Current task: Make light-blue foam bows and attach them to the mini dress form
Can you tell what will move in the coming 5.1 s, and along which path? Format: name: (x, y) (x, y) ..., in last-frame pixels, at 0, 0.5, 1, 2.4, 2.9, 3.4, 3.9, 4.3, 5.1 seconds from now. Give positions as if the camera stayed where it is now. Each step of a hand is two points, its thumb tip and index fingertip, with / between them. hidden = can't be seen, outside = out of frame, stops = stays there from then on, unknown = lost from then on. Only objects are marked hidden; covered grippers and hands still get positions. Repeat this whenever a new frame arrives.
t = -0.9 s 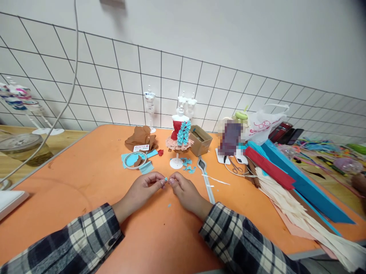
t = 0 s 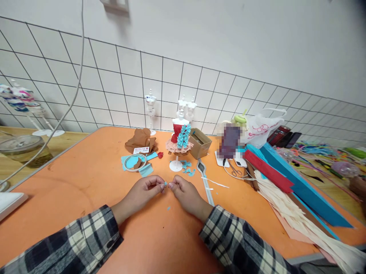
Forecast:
left hand: (167, 184)/(164, 190) (167, 185)/(165, 189) (166, 186)/(164, 190) (167, 185)/(166, 189) (169, 188)/(170, 180) (169, 186)/(169, 186) (168, 184)/(166, 185) (169, 185)/(166, 187) (169, 186)/(167, 188)
right hand: (169, 184)/(174, 190) (169, 184)/(174, 190) (168, 185)/(173, 191) (172, 183)/(176, 186) (175, 184)/(174, 178) (172, 184)/(172, 185) stops

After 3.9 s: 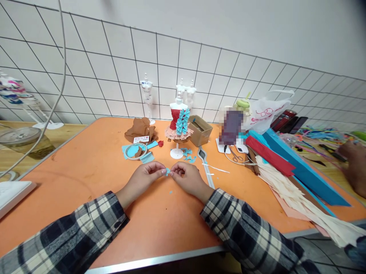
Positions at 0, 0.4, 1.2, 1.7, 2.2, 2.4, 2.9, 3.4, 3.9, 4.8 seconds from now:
small light-blue foam bow: (168, 172) (168, 173) (168, 175) (168, 171) (169, 176) (167, 176) (168, 175) (167, 171) (167, 171) (191, 153)
left hand: (168, 170)/(166, 172) (169, 171)/(167, 173) (169, 171)/(167, 174) (170, 174)/(167, 176) (171, 178)/(168, 181) (171, 178)/(168, 181) (171, 177)/(167, 180) (171, 175)/(168, 179) stops
right hand: (171, 174)/(171, 175) (171, 173)/(172, 173) (169, 172)/(170, 172) (171, 170)/(172, 170) (172, 174)/(172, 174) (169, 175)/(170, 173) (170, 173)/(171, 172) (170, 171)/(171, 172) (170, 173)/(172, 173) (193, 154)/(193, 156)

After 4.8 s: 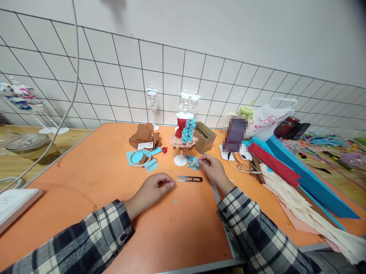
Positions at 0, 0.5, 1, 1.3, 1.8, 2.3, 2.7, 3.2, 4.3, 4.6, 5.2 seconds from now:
black thread snips: (190, 179) (190, 179) (190, 179) (188, 178) (190, 171) (191, 172) (184, 174) (174, 175) (180, 179) stops
light-blue foam rectangle: (152, 166) (152, 166) (152, 166) (152, 166) (153, 167) (160, 176) (168, 188) (169, 182) stops
short white tape strip: (215, 183) (215, 183) (215, 183) (215, 183) (215, 183) (215, 183) (215, 183) (215, 183) (214, 183) (204, 179) (174, 180)
left hand: (175, 184)/(174, 187) (174, 183)/(173, 187) (148, 167)/(146, 164) (147, 166)/(148, 166) (150, 164)/(149, 166) unknown
right hand: (198, 162)/(198, 163) (200, 158)/(196, 157) (196, 166)/(192, 166) (187, 179)/(188, 176) (192, 174)/(187, 169) (189, 178)/(189, 172) (187, 175)/(180, 168) (179, 181)/(172, 170) (219, 185)/(219, 186) (208, 181)/(208, 183) (177, 181)/(177, 180)

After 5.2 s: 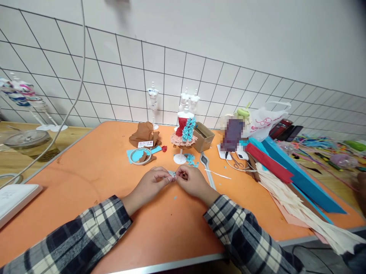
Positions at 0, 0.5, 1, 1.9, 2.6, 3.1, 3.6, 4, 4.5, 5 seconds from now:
short white tape strip: (174, 175) (177, 171) (175, 173) (172, 176) (176, 174) (180, 172) (181, 172) (182, 171) (195, 156) (206, 131)
left hand: (174, 177)/(174, 182) (169, 177)/(178, 173) (175, 177)/(179, 176) (173, 176)/(179, 178) (174, 181)/(179, 190) (174, 177)/(180, 179) (174, 178)/(180, 179) (174, 178)/(179, 179) (173, 175)/(177, 175) (168, 171)/(175, 172)
right hand: (177, 177)/(177, 176) (179, 175)/(177, 173) (178, 174)/(176, 176) (175, 177)/(172, 175) (176, 181)/(176, 181) (181, 172)/(181, 171) (183, 171)/(184, 170) (185, 171)/(185, 170) (198, 154)/(199, 156) (211, 132)/(208, 132)

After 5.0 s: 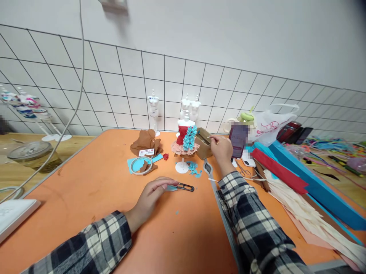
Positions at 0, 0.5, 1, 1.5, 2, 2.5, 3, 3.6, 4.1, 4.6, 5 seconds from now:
left hand: (169, 184)/(177, 183) (169, 181)/(175, 186) (165, 180)/(172, 184) (172, 188)/(176, 193) (176, 193)/(178, 199) (179, 196)/(180, 188) (175, 192)/(178, 195) (176, 191)/(175, 203) (176, 193)/(180, 194) (167, 192)/(171, 196) (164, 190)/(169, 193)
right hand: (213, 139)/(211, 138) (212, 139)/(212, 141) (216, 136)/(214, 135) (178, 193)/(174, 181) (178, 193)/(175, 193) (183, 188)/(181, 189) (181, 189)/(177, 184) (179, 193)/(177, 194) (184, 184)/(177, 184) (188, 190)/(183, 166) (187, 192)/(182, 168)

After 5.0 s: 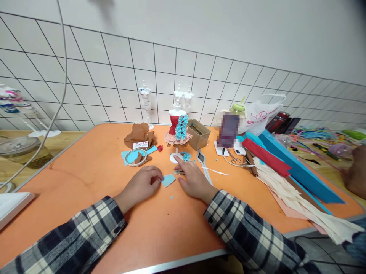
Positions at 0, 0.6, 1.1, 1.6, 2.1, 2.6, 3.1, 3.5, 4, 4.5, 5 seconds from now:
black thread snips: (180, 172) (189, 173) stops
left hand: (158, 179)/(163, 181) (162, 180)/(166, 177) (168, 185)/(171, 187) stops
right hand: (181, 179)/(175, 157) (177, 187)/(167, 170) (179, 183)/(172, 161) (176, 184)/(169, 169) (175, 183)/(170, 174) (174, 184)/(169, 172) (175, 183)/(170, 171) (175, 184)/(170, 171) (175, 184)/(169, 169) stops

